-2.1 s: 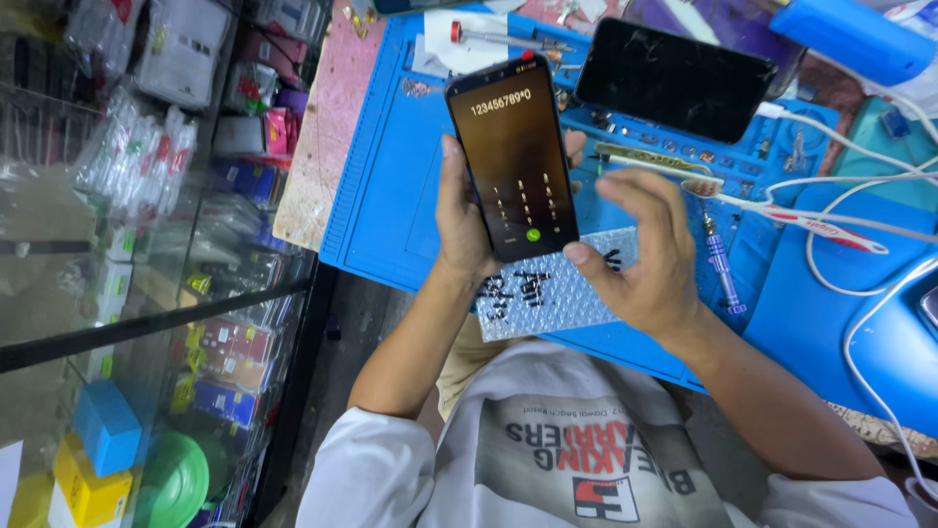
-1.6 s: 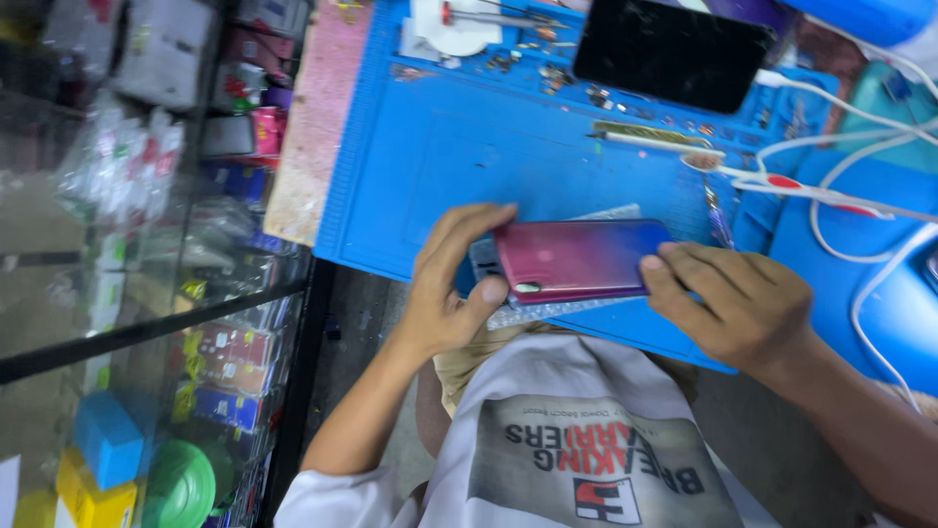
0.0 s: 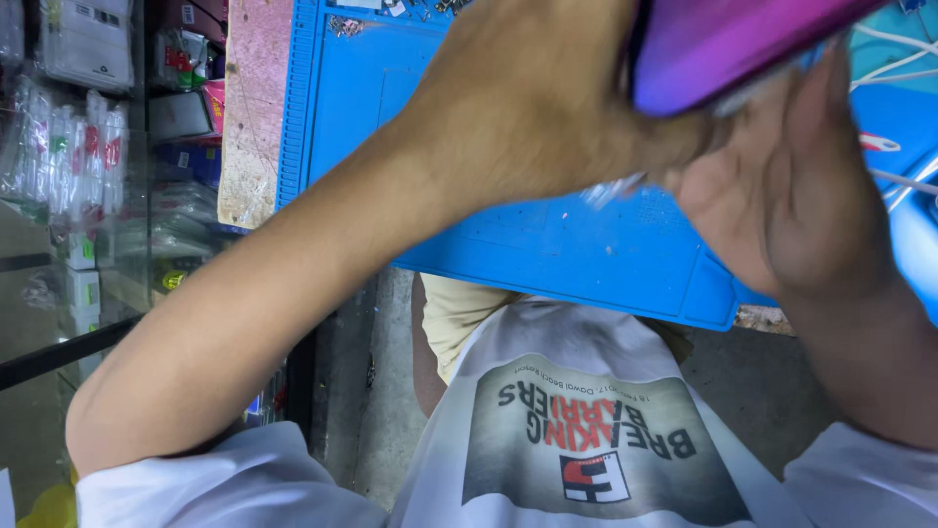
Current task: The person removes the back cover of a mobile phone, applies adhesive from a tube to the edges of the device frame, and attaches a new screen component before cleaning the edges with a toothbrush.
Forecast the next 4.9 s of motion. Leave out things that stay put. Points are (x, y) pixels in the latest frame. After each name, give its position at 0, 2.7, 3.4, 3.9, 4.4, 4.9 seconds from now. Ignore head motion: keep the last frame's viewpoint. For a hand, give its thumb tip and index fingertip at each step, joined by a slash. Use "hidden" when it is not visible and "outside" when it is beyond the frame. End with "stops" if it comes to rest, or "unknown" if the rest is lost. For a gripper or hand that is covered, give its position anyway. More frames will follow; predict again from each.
black smartphone body: (762, 66) (568, 188) stops
pink and blue phone back cover: (747, 37) (588, 242) stops
bubble wrap pouch: (645, 169) (576, 165) stops
blue rotary tool with metal rod: outside outside outside outside (745, 93) (674, 241)

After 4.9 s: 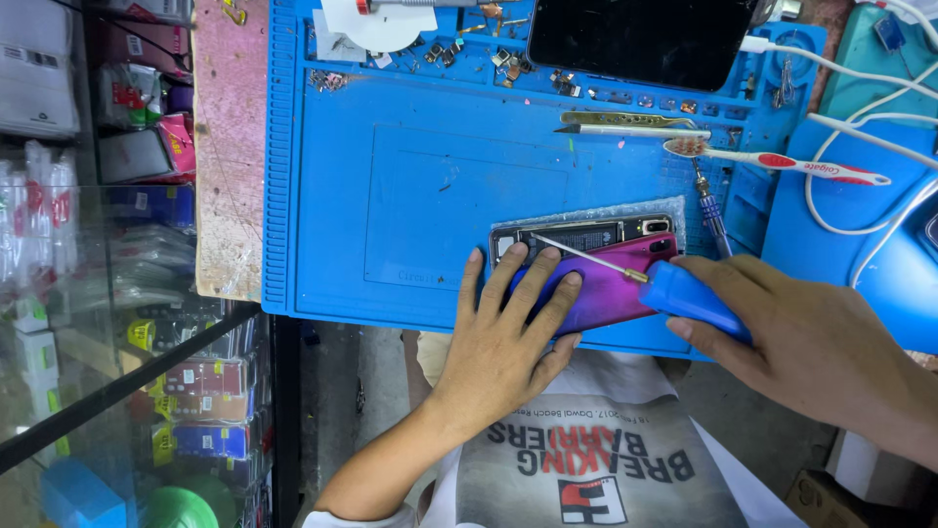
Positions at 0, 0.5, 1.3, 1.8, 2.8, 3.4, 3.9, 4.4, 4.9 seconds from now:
blue rotary tool with metal rod: (695, 301) (681, 298) (675, 309) (677, 311) (697, 312) (716, 312) (752, 311) (747, 298) (746, 292)
right hand: (673, 335)/(687, 263) (665, 334)/(668, 255) (659, 346)/(669, 269) (660, 346)/(672, 273) (681, 347)/(692, 271) (695, 348)/(705, 273) (727, 345)/(727, 269) (725, 337)/(721, 259) (723, 333)/(716, 254)

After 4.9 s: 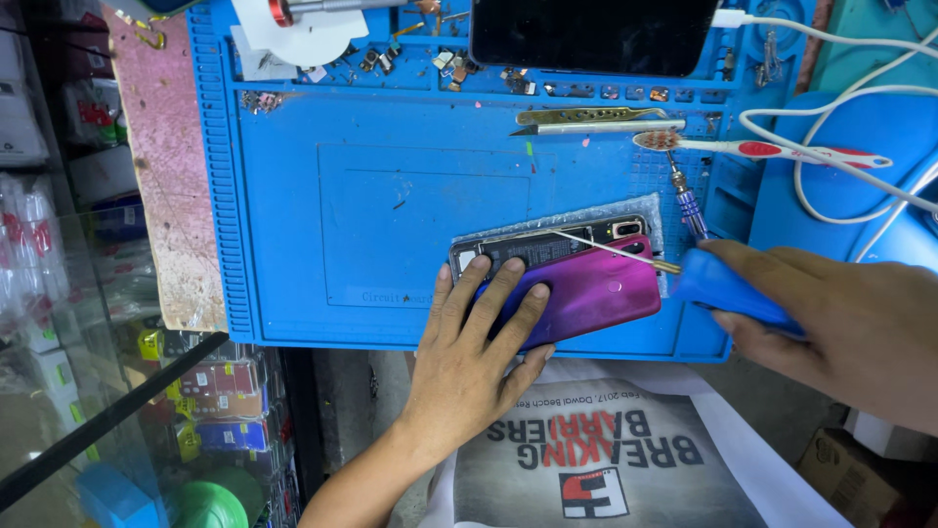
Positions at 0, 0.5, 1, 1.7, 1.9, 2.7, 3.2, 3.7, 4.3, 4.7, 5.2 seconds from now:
blue rotary tool with metal rod: (736, 290) (739, 273) (674, 254) (756, 241) (786, 256) (783, 253) (741, 249) (708, 249) (692, 237) (794, 245) (699, 236)
right hand: (714, 333)/(705, 244) (713, 314)/(699, 228) (668, 297)/(632, 210) (751, 275)/(721, 199) (784, 288)/(763, 209) (778, 291)/(756, 206) (735, 290)/(701, 207) (700, 290)/(664, 207) (684, 280)/(656, 200) (784, 286)/(768, 203) (698, 282)/(669, 199)

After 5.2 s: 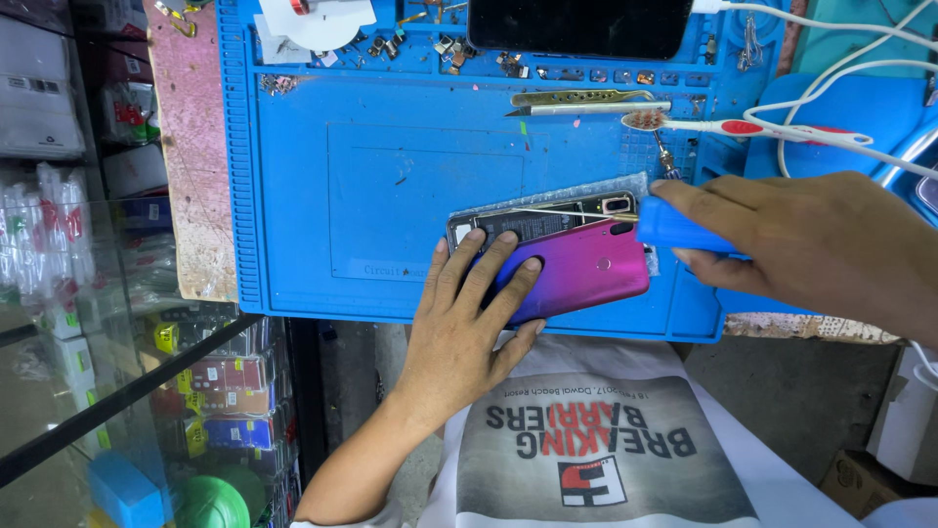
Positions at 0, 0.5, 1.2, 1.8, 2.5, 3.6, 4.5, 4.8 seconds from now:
pink and blue phone back cover: (563, 271) (563, 271) (563, 271) (563, 271) (563, 271) (563, 271) (563, 271) (546, 234)
blue rotary tool with metal rod: (699, 229) (711, 248) (683, 239) (833, 241) (505, 119) stops
red and white toothbrush: (744, 128) (744, 128) (744, 128) (744, 128) (648, 116) (687, 186) (752, 191) (829, 241)
left hand: (539, 328)/(536, 264) (538, 325)/(534, 262) (538, 323)/(534, 261) (535, 321)/(532, 259) (537, 330)/(534, 264) (524, 318)/(519, 252) (524, 318)/(522, 247) (504, 290)/(514, 207)
right hand: (695, 265)/(666, 185) (702, 279)/(678, 199) (679, 275)/(652, 195) (792, 259)/(793, 178) (655, 117)/(655, 75) (652, 215)/(630, 188) (724, 198)/(725, 180) (785, 243)/(788, 231)

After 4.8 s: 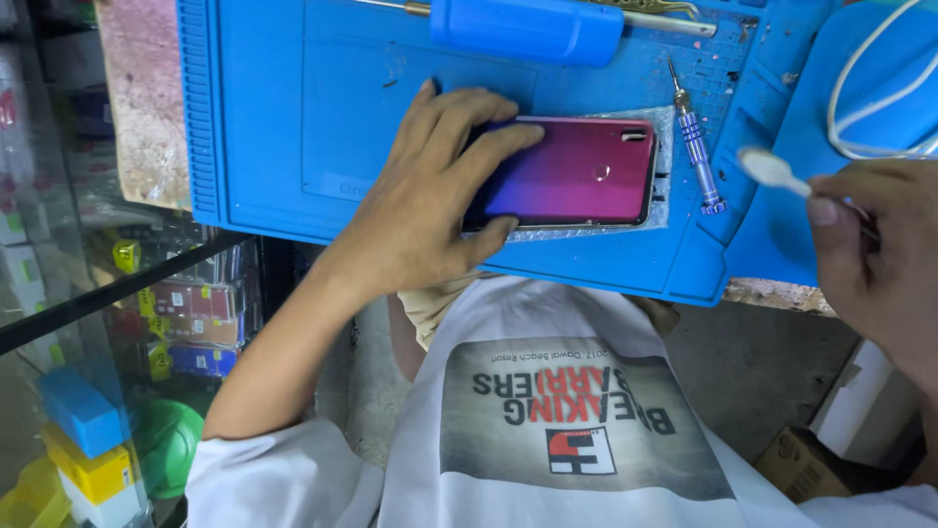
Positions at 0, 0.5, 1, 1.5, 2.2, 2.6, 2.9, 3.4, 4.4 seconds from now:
black smartphone body: (557, 183) (557, 183) (557, 183) (557, 183) (557, 183) (557, 183) (557, 183) (557, 183) (578, 210)
pink and blue phone back cover: (560, 173) (558, 172) (564, 171) (601, 166) (660, 153) (660, 153) (660, 153) (660, 153) (633, 156)
red and white toothbrush: (850, 210) (803, 162) outside (791, 37) stops
white glue tube with binder clip: hidden hidden hidden hidden hidden hidden hidden outside (769, 314)
left hand: (509, 228)/(534, 130) (499, 227)/(530, 135) (512, 230)/(551, 134) (528, 203)/(570, 115) (590, 65)/outside outside outside outside (571, 221)/(645, 110)
right hand: (812, 204)/(818, 191) (793, 184)/(798, 166) (815, 53)/(805, 15) (723, 193)/(750, 168) (702, 242)/(734, 211) (709, 251)/(730, 226) (726, 232)/(741, 210) (742, 228)/(754, 215) (828, 329)/(794, 282)

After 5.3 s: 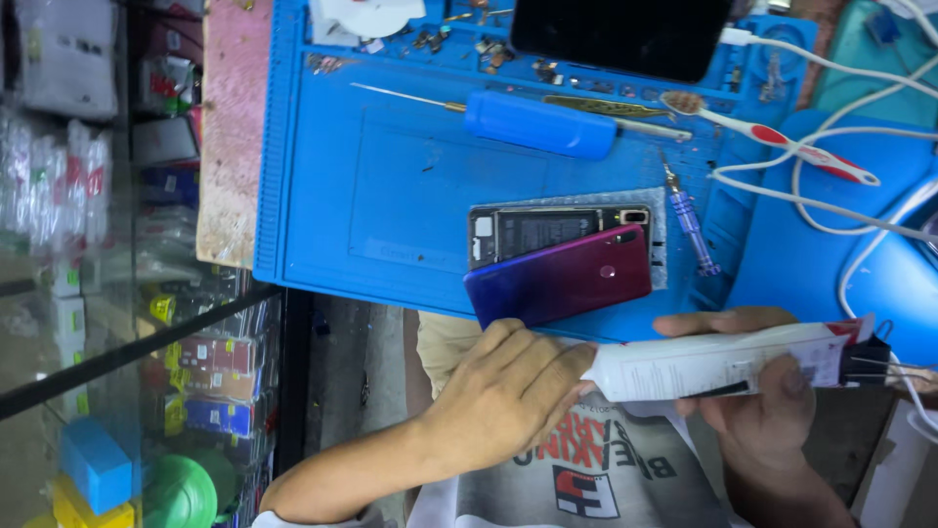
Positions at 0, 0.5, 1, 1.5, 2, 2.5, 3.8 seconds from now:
black smartphone body: (554, 232) (554, 232) (541, 253) (538, 233) stops
white glue tube with binder clip: (725, 362) (659, 183) (606, 206) (612, 157) (583, 135) (571, 134) (577, 144)
left hand: (588, 392)/(590, 345) (454, 307)/(457, 274) (460, 295)/(444, 256) (643, 402)/(665, 390) (463, 258)/(434, 214) (479, 281)/(466, 244) (482, 284)/(468, 242)
right hand: (806, 359)/(738, 324) (731, 140)/(663, 166) (634, 195)/(608, 170) (660, 137)/(621, 109) (633, 68)/(588, 101) (599, 78)/(559, 96) (603, 101)/(574, 113)

